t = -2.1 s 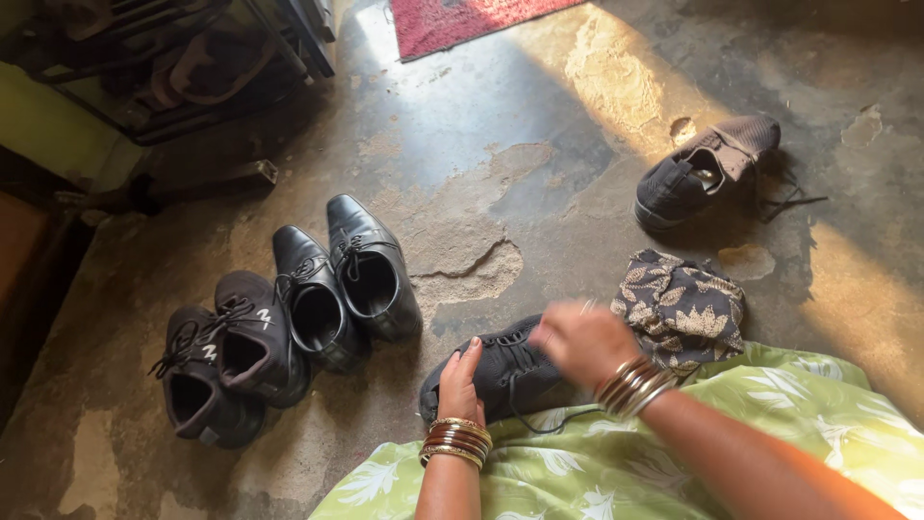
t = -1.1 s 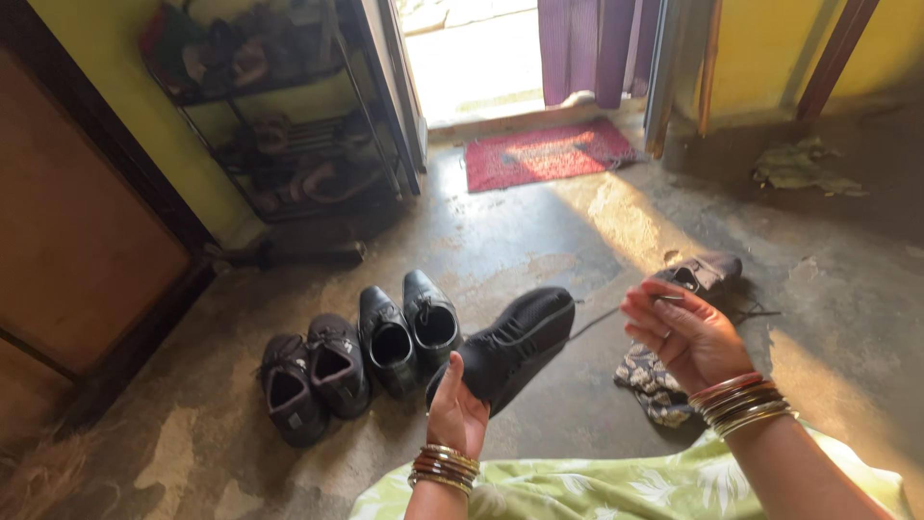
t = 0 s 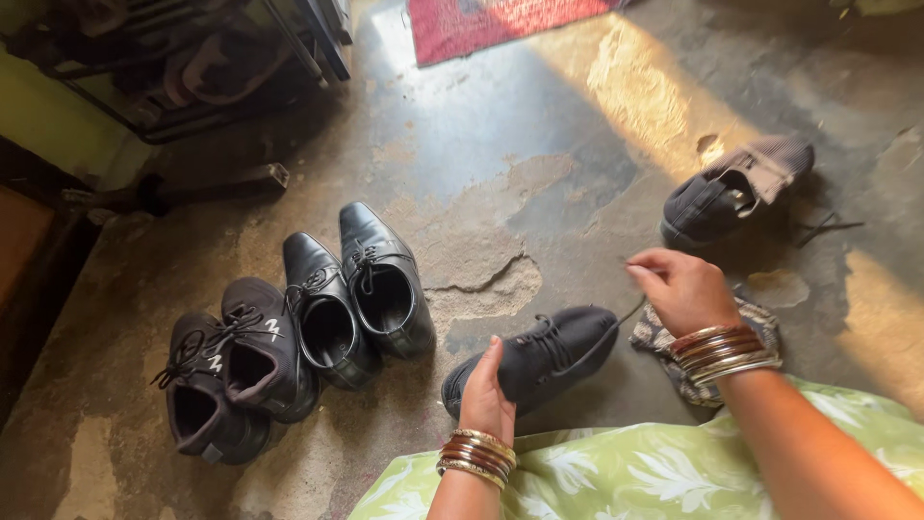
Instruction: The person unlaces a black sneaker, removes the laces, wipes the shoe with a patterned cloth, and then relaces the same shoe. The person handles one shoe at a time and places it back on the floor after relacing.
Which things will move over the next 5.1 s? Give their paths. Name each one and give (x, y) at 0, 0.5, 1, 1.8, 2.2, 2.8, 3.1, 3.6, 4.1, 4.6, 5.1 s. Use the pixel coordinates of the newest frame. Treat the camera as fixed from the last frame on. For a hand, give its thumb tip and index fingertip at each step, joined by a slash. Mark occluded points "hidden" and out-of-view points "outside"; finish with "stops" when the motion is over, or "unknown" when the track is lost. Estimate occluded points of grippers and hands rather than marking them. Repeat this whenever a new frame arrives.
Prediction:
black knit sneaker: (537, 361) (529, 370) (536, 391) (543, 393) (547, 396) (542, 387) (539, 386) (519, 363) (529, 363) (521, 363) (519, 362)
black shoelace: (577, 354) (539, 343) (546, 363) (557, 340) (550, 368) (556, 342) (551, 345) (527, 347) (543, 342) (528, 344) (526, 343)
left hand: (492, 345)/(510, 338) (502, 345)/(518, 346) (525, 364)/(518, 354) (524, 371)/(519, 365) (518, 369)/(522, 368) (529, 393)/(496, 357) (520, 394)/(504, 362) (515, 378)/(504, 350) (518, 379)/(503, 352) (518, 377)/(501, 353) (524, 387)/(512, 353)
right hand: (634, 271)/(634, 264) (550, 340)/(548, 334) (541, 360)/(538, 351) (631, 244)/(629, 249) (586, 341)/(565, 334) (629, 269)/(604, 274) (594, 300)/(571, 297) (548, 358)/(540, 350) (606, 280)/(591, 273) (546, 369)/(544, 365) (538, 377)/(539, 370)

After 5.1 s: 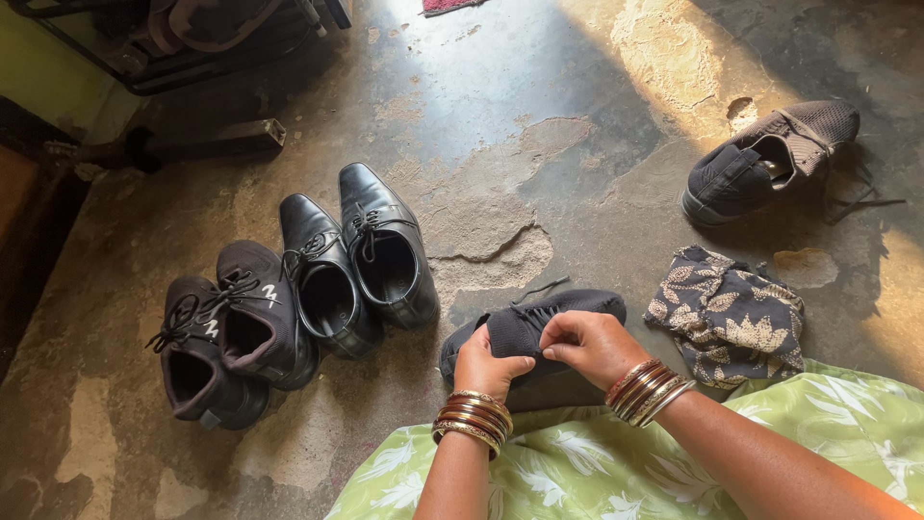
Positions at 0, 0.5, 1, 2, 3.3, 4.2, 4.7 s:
black knit sneaker: (528, 335) (535, 324) (547, 324) (540, 337) (540, 337) (553, 377) (556, 357)
black shoelace: (537, 316) (537, 308) (562, 313) (542, 307) (562, 328) stops
left hand: (534, 362)/(522, 327) (530, 352)/(528, 321) (528, 346)/(505, 342) (496, 276)/(482, 285) (445, 356)/(442, 350) (534, 445)/(505, 400) (541, 348)/(544, 340)
right hand: (549, 352)/(550, 345) (544, 342)/(546, 337) (654, 225)/(654, 225) (605, 333)/(608, 314) (616, 354)/(615, 342) (702, 438)/(695, 416) (679, 390)/(672, 371)

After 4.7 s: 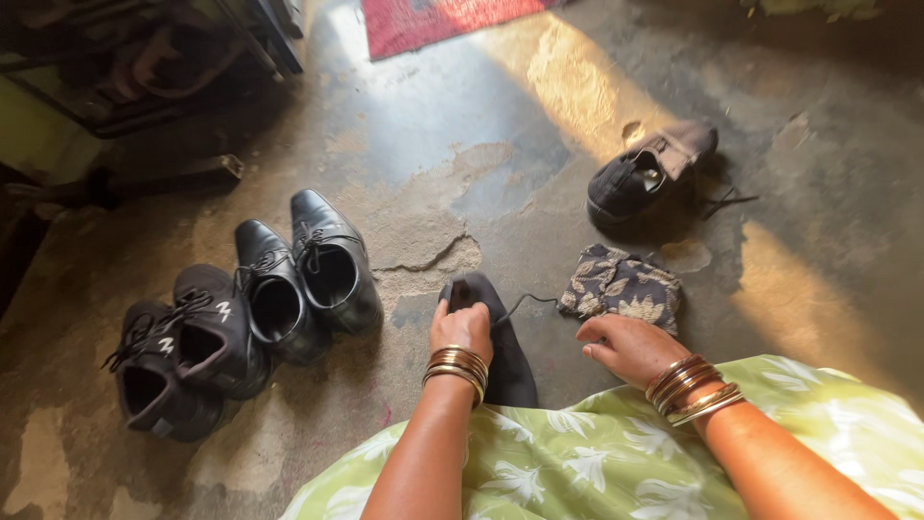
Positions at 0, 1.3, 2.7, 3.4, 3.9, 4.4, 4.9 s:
black knit sneaker: (495, 341) (562, 302) (519, 358) stops
black shoelace: (514, 309) (564, 326) (502, 321) (533, 328) (543, 341) (536, 353) (539, 350)
left hand: (478, 329)/(481, 324) (509, 301)/(527, 284) (450, 320)/(441, 316) (454, 312)/(453, 318) (433, 333)/(431, 340) (500, 328)/(489, 323) (506, 318)/(519, 318)
right hand: (587, 353)/(584, 340) (631, 222)/(603, 232) (507, 271)/(504, 275) (557, 279)/(556, 288) (585, 300)/(587, 307) (513, 336)/(509, 330) (525, 347)/(515, 342)

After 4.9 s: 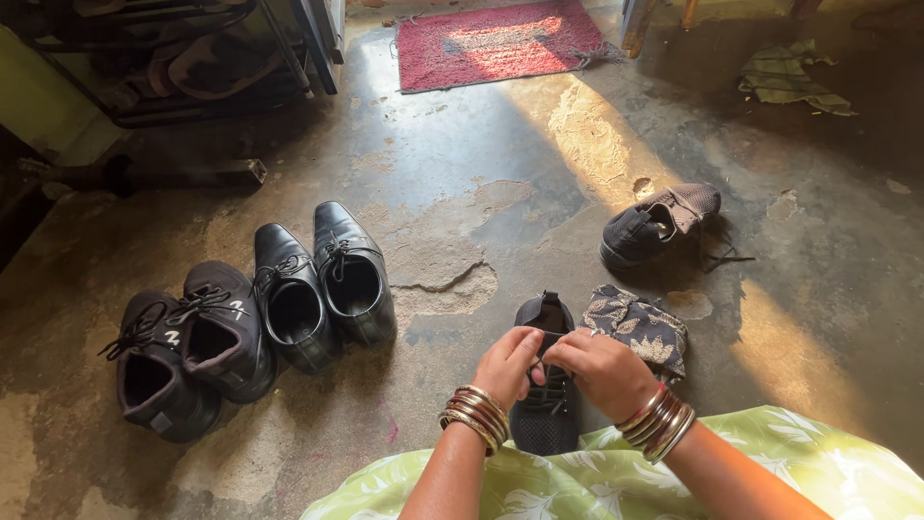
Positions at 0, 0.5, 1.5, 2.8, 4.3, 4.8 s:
left hand: (537, 338)/(545, 341) (509, 334)/(504, 326) (524, 344)/(521, 348) (525, 349)/(516, 364) (550, 361)/(536, 350) (545, 360)/(542, 353)
right hand: (558, 366)/(549, 360) (571, 346)/(577, 339) (580, 355)/(571, 343) (571, 351)/(587, 359) (556, 342)/(549, 342) (557, 341)/(550, 336)

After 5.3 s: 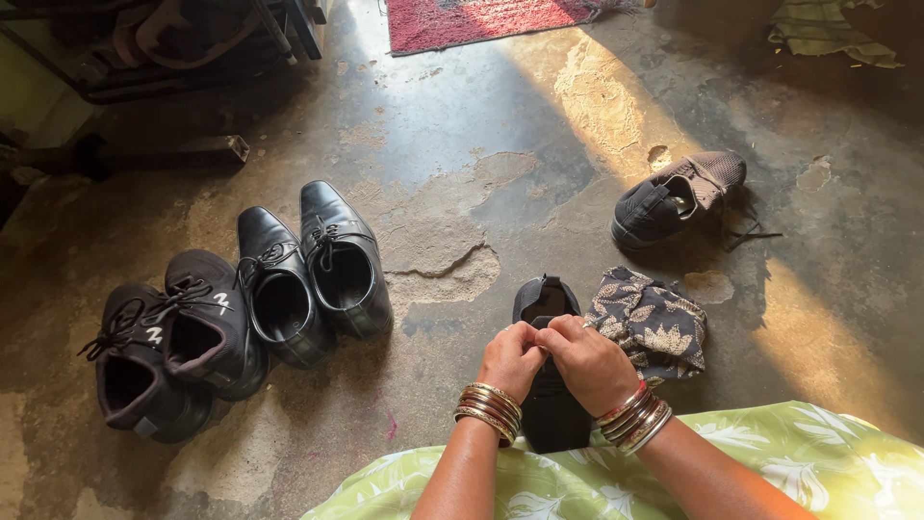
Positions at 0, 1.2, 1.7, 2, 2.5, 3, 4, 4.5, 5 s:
black knit sneaker: (552, 376) (552, 376) (552, 376) (552, 376) (538, 371) (474, 226) (455, 213) stops
black knit sneaker: (677, 199) (677, 199) (677, 199) (677, 199) (677, 199) (677, 199) (677, 202) (658, 222) (518, 319)
black shoelace: (547, 361) (549, 363) (544, 366) (546, 366) (543, 369) (477, 202) (448, 186) stops
black shoelace: (739, 228) (739, 228) (739, 228) (739, 228) (739, 228) (739, 228) (738, 235) (727, 234) (547, 312)
left hand: (543, 345)/(535, 342) (527, 346)/(517, 337) (514, 344)/(501, 334) (502, 335)/(489, 323) (438, 300)/(410, 278) (333, 288)/(328, 288) (474, 322)/(448, 302) (494, 314)/(472, 293) (498, 321)/(489, 324)
right hand: (549, 348)/(544, 337) (552, 349)/(558, 347) (566, 360)/(575, 349) (571, 355)/(572, 326) (537, 334)/(545, 325) (508, 215)/(511, 211) (627, 244)/(651, 212) (635, 231)/(642, 209) (606, 318)/(608, 305)

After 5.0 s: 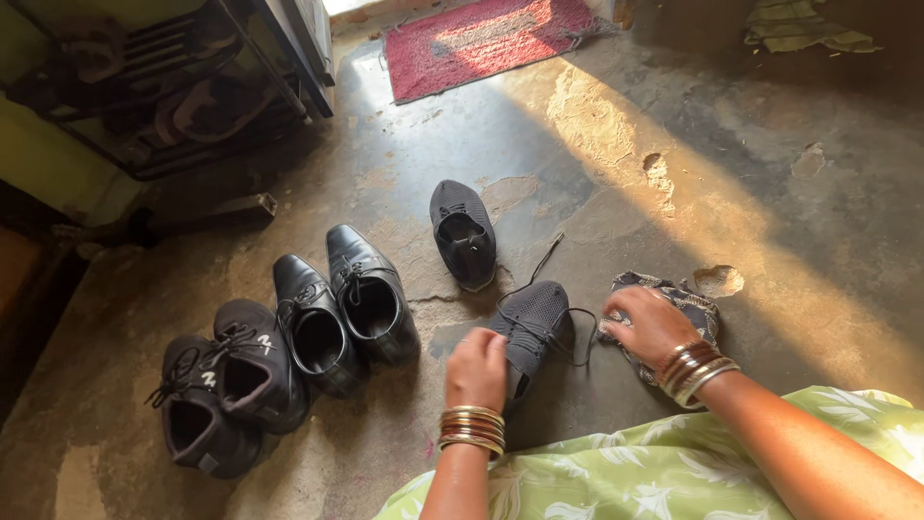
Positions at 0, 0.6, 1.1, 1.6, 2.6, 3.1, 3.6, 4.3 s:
black knit sneaker: (520, 335) (514, 343) (533, 370) (469, 390) (509, 405) (481, 378) (495, 367) (496, 353)
black shoelace: (546, 325) (542, 329) (576, 344) (583, 321) (557, 378) (575, 347) (576, 335) (568, 353)
left hand: (502, 340)/(494, 344) (520, 391)/(514, 384) (508, 409)/(502, 402) (453, 421)/(454, 413) (526, 407)/(494, 415) (479, 383)/(466, 380) (472, 371)/(474, 364) (462, 366)/(470, 357)
right hand: (607, 325)/(607, 312) (580, 312)/(579, 313) (557, 374)/(569, 361) (683, 293)/(673, 293) (540, 417)/(554, 411) (673, 283)/(673, 292) (541, 353)/(544, 362) (569, 307)/(559, 327)

